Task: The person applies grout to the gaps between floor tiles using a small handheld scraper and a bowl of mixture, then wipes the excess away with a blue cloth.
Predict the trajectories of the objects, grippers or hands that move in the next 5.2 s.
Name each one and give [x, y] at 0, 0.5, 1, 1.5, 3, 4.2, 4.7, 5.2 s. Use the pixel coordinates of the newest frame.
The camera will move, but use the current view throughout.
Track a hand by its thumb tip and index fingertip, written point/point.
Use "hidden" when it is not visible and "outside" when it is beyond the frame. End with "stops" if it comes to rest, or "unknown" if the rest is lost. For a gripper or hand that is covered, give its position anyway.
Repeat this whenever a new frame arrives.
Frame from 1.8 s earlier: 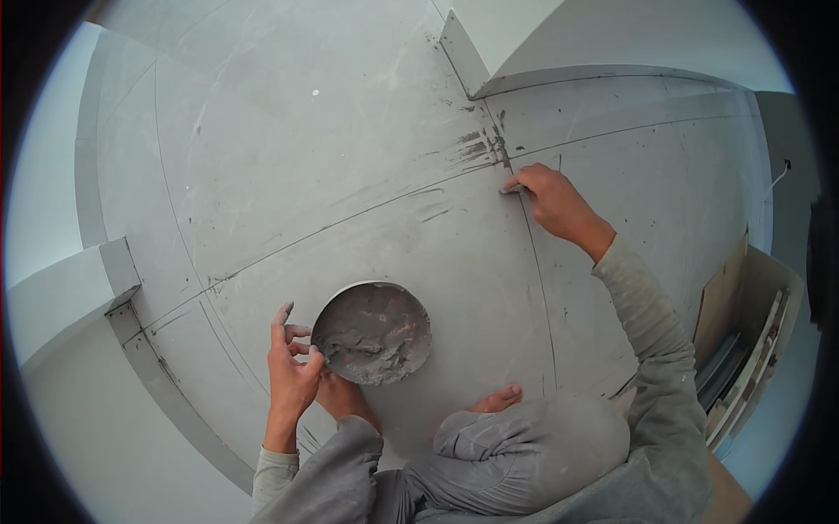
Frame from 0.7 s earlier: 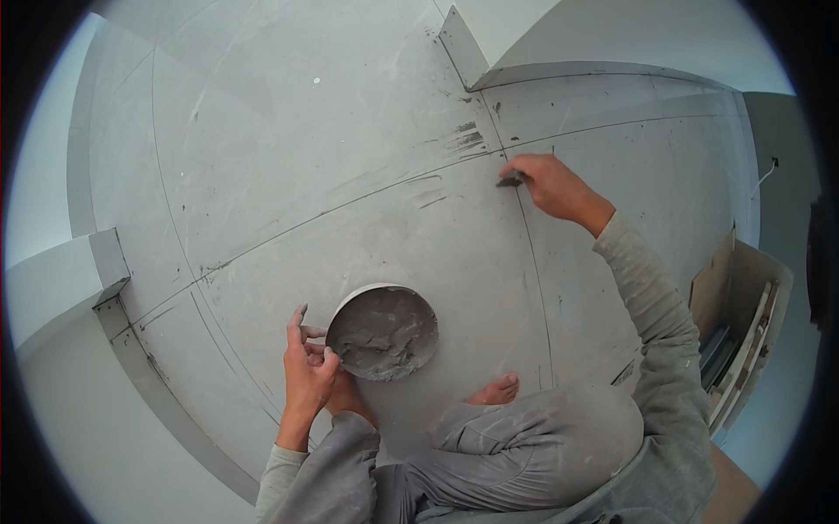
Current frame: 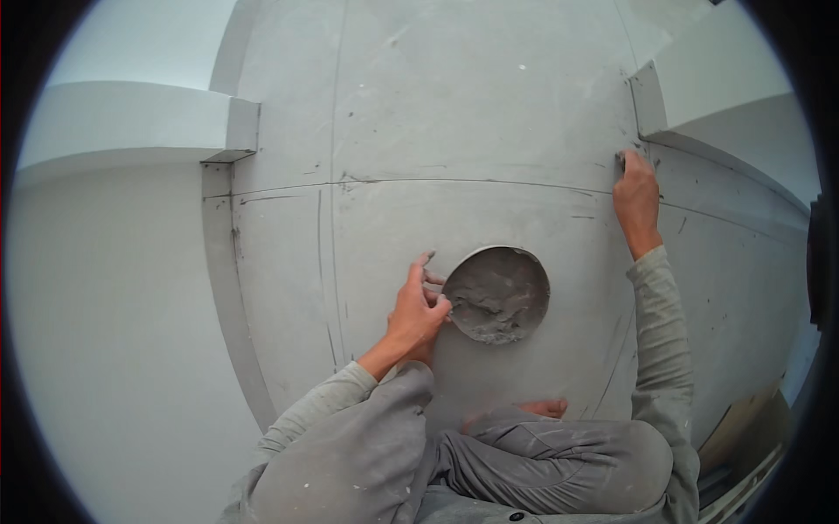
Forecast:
round bowl of grey grout: [496, 295] [493, 267] [489, 275] [486, 282] stops
small grout-covered scraper: [621, 161] [569, 259] [522, 276] [349, 249] [251, 243] [331, 257] [348, 263] [347, 269]
left hand: [443, 299]/[429, 254] [440, 287]/[418, 254] [436, 300]/[424, 272] [302, 347]/[287, 338] [290, 345]/[278, 336] [270, 254]/[253, 237] [252, 247]/[242, 217] [242, 241]/[235, 210]
right hand: [628, 171]/[622, 156] [580, 254]/[564, 239] [538, 277]/[525, 265] [352, 249]/[345, 239] [251, 240]/[250, 232] [335, 256]/[331, 236] [354, 261]/[350, 242] [353, 268]/[350, 247]

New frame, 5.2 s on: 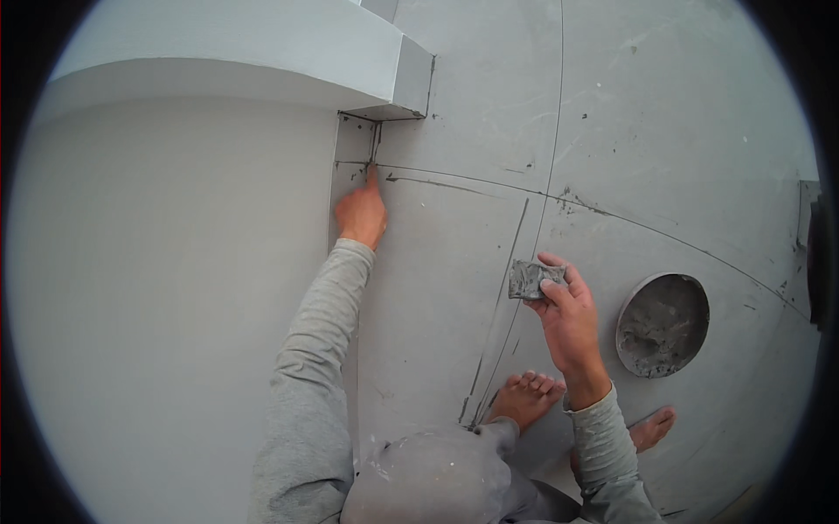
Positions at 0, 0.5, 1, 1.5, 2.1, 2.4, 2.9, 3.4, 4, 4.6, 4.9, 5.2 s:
small grout-covered scraper: [534, 280] [535, 286] [537, 278] [534, 283] [535, 284] [536, 282] [531, 278] [540, 282] [535, 281] [535, 293] [669, 357] [697, 399]
left hand: [370, 209]/[367, 170] [367, 264]/[363, 224] [369, 210]/[368, 170] [361, 268]/[361, 223] [377, 236]/[362, 201] [376, 278]/[363, 245] [379, 257]/[365, 221] [386, 259]/[366, 225] [372, 285]/[363, 242] [413, 316]/[404, 285] [577, 335]/[605, 299] [659, 428]/[707, 390]
right hand: [546, 282]/[539, 255] [547, 285]/[542, 257] [550, 278]/[544, 249] [546, 282]/[541, 254] [546, 283]/[540, 254] [548, 281]/[543, 252] [540, 278]/[536, 249] [548, 281]/[544, 252] [544, 280]/[538, 252] [542, 291]/[536, 264] [681, 364]/[676, 342] [716, 414]/[713, 384]

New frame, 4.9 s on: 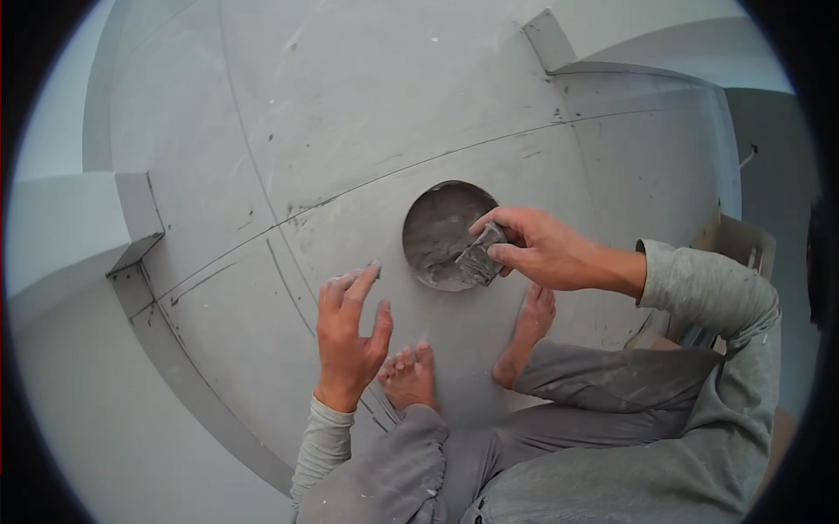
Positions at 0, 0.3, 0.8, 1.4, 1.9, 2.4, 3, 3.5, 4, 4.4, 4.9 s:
round bowl of grey grout: [452, 236] [452, 236] [452, 236] [432, 252] [382, 306] [252, 391] [249, 397] stops
small grout-covered scraper: [482, 254] [543, 260] [539, 296] [516, 245] [419, 245] [296, 248] [306, 374] [305, 414] stops
dark blue cloth: hidden hidden hidden [432, 515] [432, 515] [432, 515] [451, 502] [355, 489] [311, 461] [388, 514] [385, 514]
left hand: [379, 308]/[369, 265] [525, 309]/[532, 249] [422, 313]/[423, 276] [424, 295]/[420, 295] [387, 335]/[389, 341] [282, 398]/[283, 402] [424, 514]/outside [347, 502]/[358, 498] [420, 517]/outside [474, 508]/[479, 516] [476, 508]/[479, 515]
right hand: [489, 253]/[473, 241] [564, 255]/[538, 239] [550, 277]/[539, 274] [495, 233]/[490, 231] [459, 203]/[452, 201] [265, 282]/[254, 266] [291, 390]/[275, 386] [357, 478]/[335, 487] [290, 434]/[279, 462] [364, 512]/[370, 523] [355, 498]/[353, 511]

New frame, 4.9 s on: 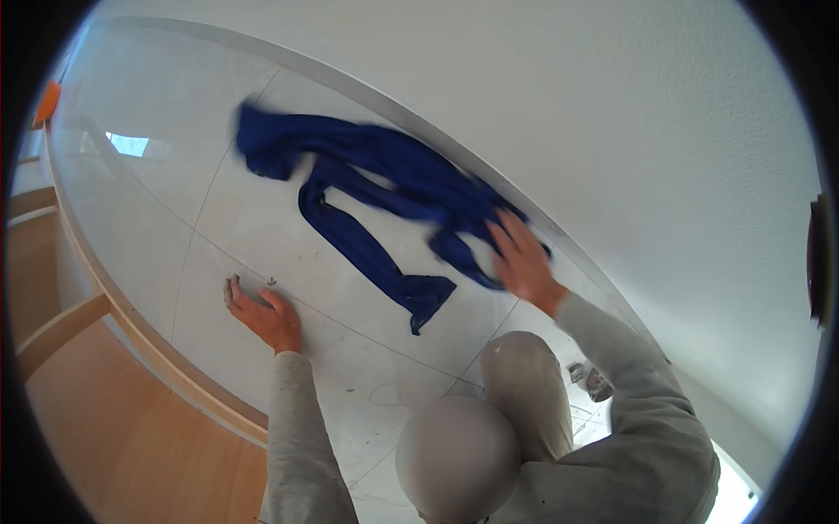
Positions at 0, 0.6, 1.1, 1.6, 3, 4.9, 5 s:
dark blue cloth: [393, 183] [426, 197] [370, 177] [419, 188] [244, 91] [164, 54] [156, 66]
left hand: [263, 291]/[236, 276] [258, 288]/[234, 276] [257, 279]/[234, 267] [273, 287]/[246, 275] [307, 322]/[277, 315] [218, 213]/[204, 209] [218, 214]/[204, 210]
right hand: [491, 250]/[481, 212] [492, 256]/[497, 220] [411, 202]/[409, 162] [459, 239]/[470, 202] [280, 125]/[292, 93] [177, 48]/[174, 40] [170, 46]/[166, 39]

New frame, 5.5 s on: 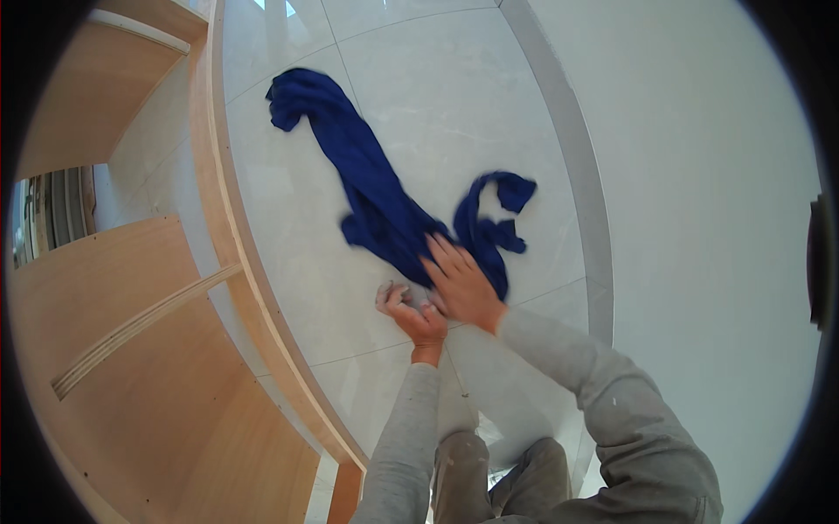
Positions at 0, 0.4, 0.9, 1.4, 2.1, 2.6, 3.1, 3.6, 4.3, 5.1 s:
dark blue cloth: [393, 216] [467, 261] [408, 104] [391, 132] [383, 81] [486, 130] [470, 135] [472, 121] [493, 112] [487, 86]
left hand: [421, 303]/[404, 285] [360, 287]/[344, 270] [367, 301]/[353, 286] [363, 296]/[348, 280] [345, 182]/[333, 172] [439, 181]/[431, 194] [478, 160]/[471, 147] [425, 120]/[406, 113] outside [526, 9]/[526, 11]
right hand: [435, 292]/[426, 257] [512, 338]/[514, 315] [353, 64]/[351, 37] [396, 222]/[383, 196] [392, 113]/[389, 84] [546, 197]/[558, 193] [516, 167]/[496, 158] [517, 186]/[534, 164] [540, 233]/[554, 208] [534, 232]/[544, 204]

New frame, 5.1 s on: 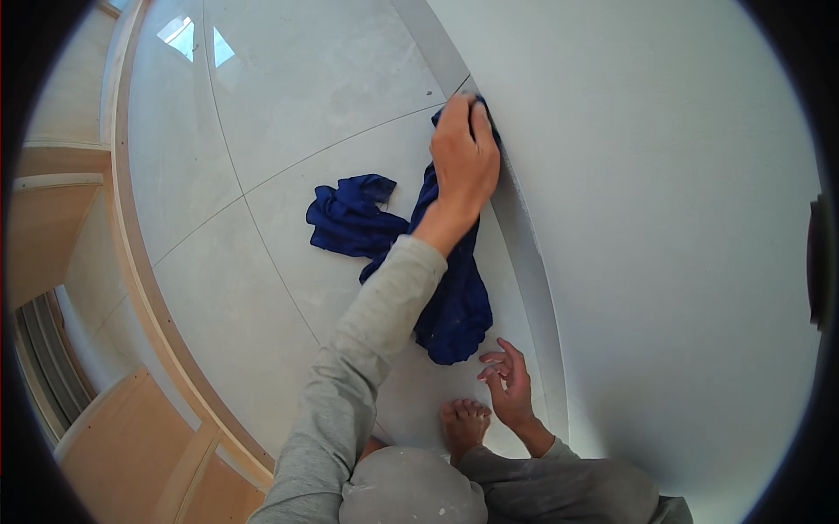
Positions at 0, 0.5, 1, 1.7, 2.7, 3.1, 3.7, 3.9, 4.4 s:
dark blue cloth: [426, 242] [422, 243] [426, 266] [418, 254] [423, 263] [420, 257] [423, 252] [427, 263] [413, 263]
left hand: [477, 107]/[477, 105] [486, 141]/[484, 136] [529, 257]/[530, 251] [488, 135]/[486, 130] [527, 244]/[526, 238] [497, 167]/[497, 162] [503, 177]/[499, 168] [527, 284]/[530, 277] [493, 236]/[483, 228]
right hand: [489, 372]/[499, 341] [492, 370]/[503, 339] [492, 366]/[503, 336] [494, 370]/[505, 341] [495, 370]/[507, 342] [495, 371]/[507, 342] [498, 371]/[505, 343] [498, 358]/[504, 333] [477, 371]/[481, 353]

